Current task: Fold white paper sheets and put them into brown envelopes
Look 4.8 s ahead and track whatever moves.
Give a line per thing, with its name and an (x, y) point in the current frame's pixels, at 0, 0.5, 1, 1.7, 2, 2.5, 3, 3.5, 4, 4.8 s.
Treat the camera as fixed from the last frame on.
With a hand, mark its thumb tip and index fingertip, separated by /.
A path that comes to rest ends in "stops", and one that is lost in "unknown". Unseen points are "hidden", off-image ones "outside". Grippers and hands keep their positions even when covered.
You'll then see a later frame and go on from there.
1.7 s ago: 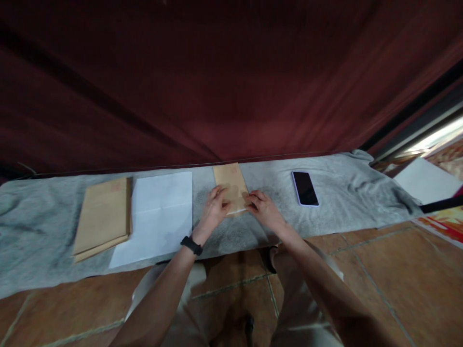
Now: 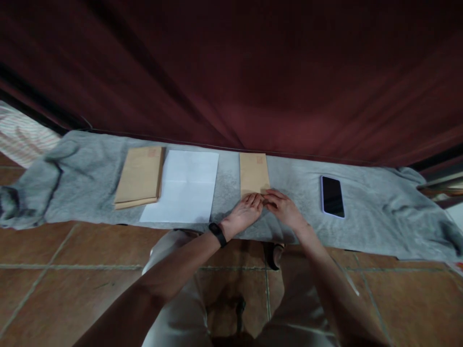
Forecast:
left hand: (255, 209)/(262, 202) (256, 209)/(261, 205) (250, 203)/(253, 203) (256, 213)/(262, 208) (256, 215)/(261, 207) (256, 217)/(260, 207) (245, 217)/(252, 208) (247, 217)/(251, 206) (244, 217)/(249, 206) (255, 192)/(252, 178)
right hand: (268, 205)/(261, 199) (269, 202)/(265, 205) (269, 201)/(265, 204) (266, 202)/(259, 199) (261, 209)/(255, 200) (259, 214)/(254, 202) (264, 217)/(262, 203) (255, 217)/(254, 201) (254, 216)/(252, 201) (259, 215)/(260, 199)

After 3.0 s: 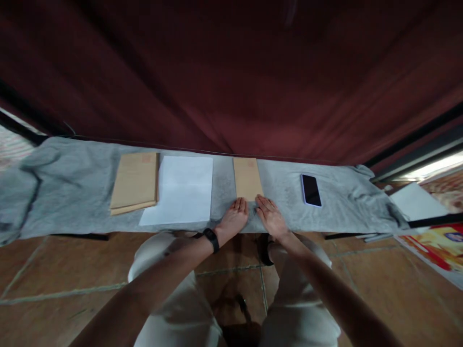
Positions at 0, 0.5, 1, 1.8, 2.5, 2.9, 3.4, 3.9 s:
brown envelope: (248, 179) (248, 178) (249, 177) (249, 177) (249, 177) (251, 173) (271, 175) (270, 180)
left hand: (242, 213)/(248, 204) (244, 213)/(247, 203) (241, 212)/(244, 203) (249, 190)/(245, 179) (243, 193)/(240, 179) (251, 192)/(244, 174) (251, 201)/(258, 195) (256, 197)/(262, 195)
right hand: (258, 210)/(256, 199) (251, 211)/(249, 198) (250, 211)/(247, 198) (254, 210)/(254, 196) (253, 207)/(253, 194) (258, 201)/(256, 188) (272, 194)/(273, 198) (268, 198)/(272, 200)

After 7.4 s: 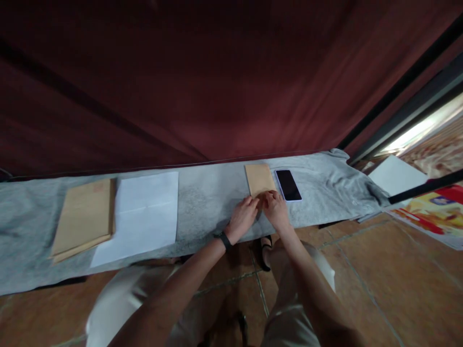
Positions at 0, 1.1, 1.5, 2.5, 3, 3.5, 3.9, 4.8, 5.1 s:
white paper sheet: (143, 215) (143, 215) (142, 216) (201, 201) (208, 198) stops
left hand: (254, 210)/(260, 203) (129, 208)/(134, 199) (110, 208)/(112, 203) (191, 201)/(193, 192) (223, 220)/(221, 205) (228, 231)/(228, 220) (228, 232)/(231, 214) (227, 232)/(230, 215) (220, 220)/(222, 206)
right hand: (266, 201)/(263, 195) (193, 210)/(191, 210) (168, 208)/(180, 207) (228, 194)/(232, 197) (235, 194)/(236, 188) (204, 207)/(197, 205) (204, 198)/(198, 191) (220, 197)/(216, 188) (220, 201)/(220, 191)

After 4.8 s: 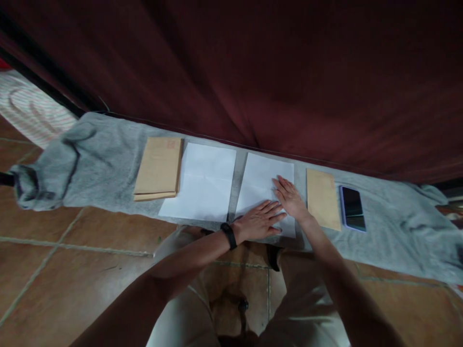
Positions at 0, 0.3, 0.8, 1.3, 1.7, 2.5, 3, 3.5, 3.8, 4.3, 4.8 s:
left hand: (280, 233)/(286, 216) (274, 217)/(279, 203) (269, 191)/(273, 180) (255, 177)/(252, 165) (244, 174)/(248, 162) (278, 203)/(275, 186) (269, 206)/(268, 192) (264, 208)/(267, 194) (265, 208)/(267, 194) (266, 211)/(271, 201) (269, 212)/(272, 204)
right hand: (276, 192)/(273, 181) (277, 197)/(276, 186) (273, 197)/(276, 184) (273, 197)/(276, 183) (273, 197)/(276, 184) (275, 200)/(273, 185) (274, 199)/(275, 185) (266, 209)/(267, 193) (271, 209)/(270, 195) (276, 199)/(274, 188) (267, 187)/(263, 178)

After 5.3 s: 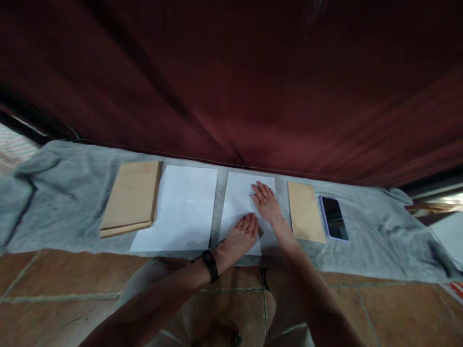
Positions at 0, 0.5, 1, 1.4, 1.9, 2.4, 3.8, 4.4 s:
left hand: (251, 232)/(257, 222) (246, 209)/(243, 195) (253, 194)/(254, 185) (247, 213)/(249, 199) (245, 229)/(245, 211) (252, 256)/(255, 230) (235, 246)/(250, 238) (230, 238)/(236, 238)
right hand: (254, 197)/(253, 186) (255, 205)/(255, 193) (255, 203)/(255, 192) (256, 203)/(258, 191) (261, 209)/(264, 196) (255, 226)/(255, 211) (261, 257)/(252, 234) (272, 248)/(264, 242)

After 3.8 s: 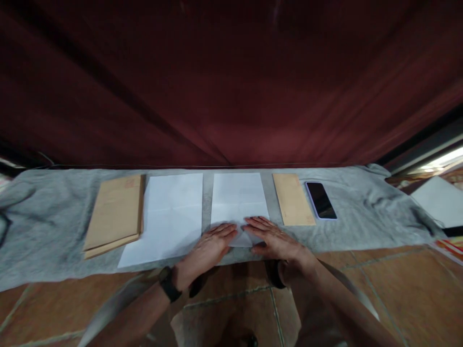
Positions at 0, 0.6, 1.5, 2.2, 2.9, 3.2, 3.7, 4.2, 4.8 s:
white paper sheet: (239, 207) (237, 206) (239, 200) (240, 197) stops
left hand: (226, 243)/(241, 233) (219, 236)/(226, 235) (218, 212)/(218, 214) (214, 199)/(213, 202) (215, 193)/(212, 195) stops
right hand: (254, 250)/(242, 229) (263, 238)/(254, 235) (263, 212)/(260, 215) (264, 201)/(264, 204) (261, 194)/(265, 197) stops

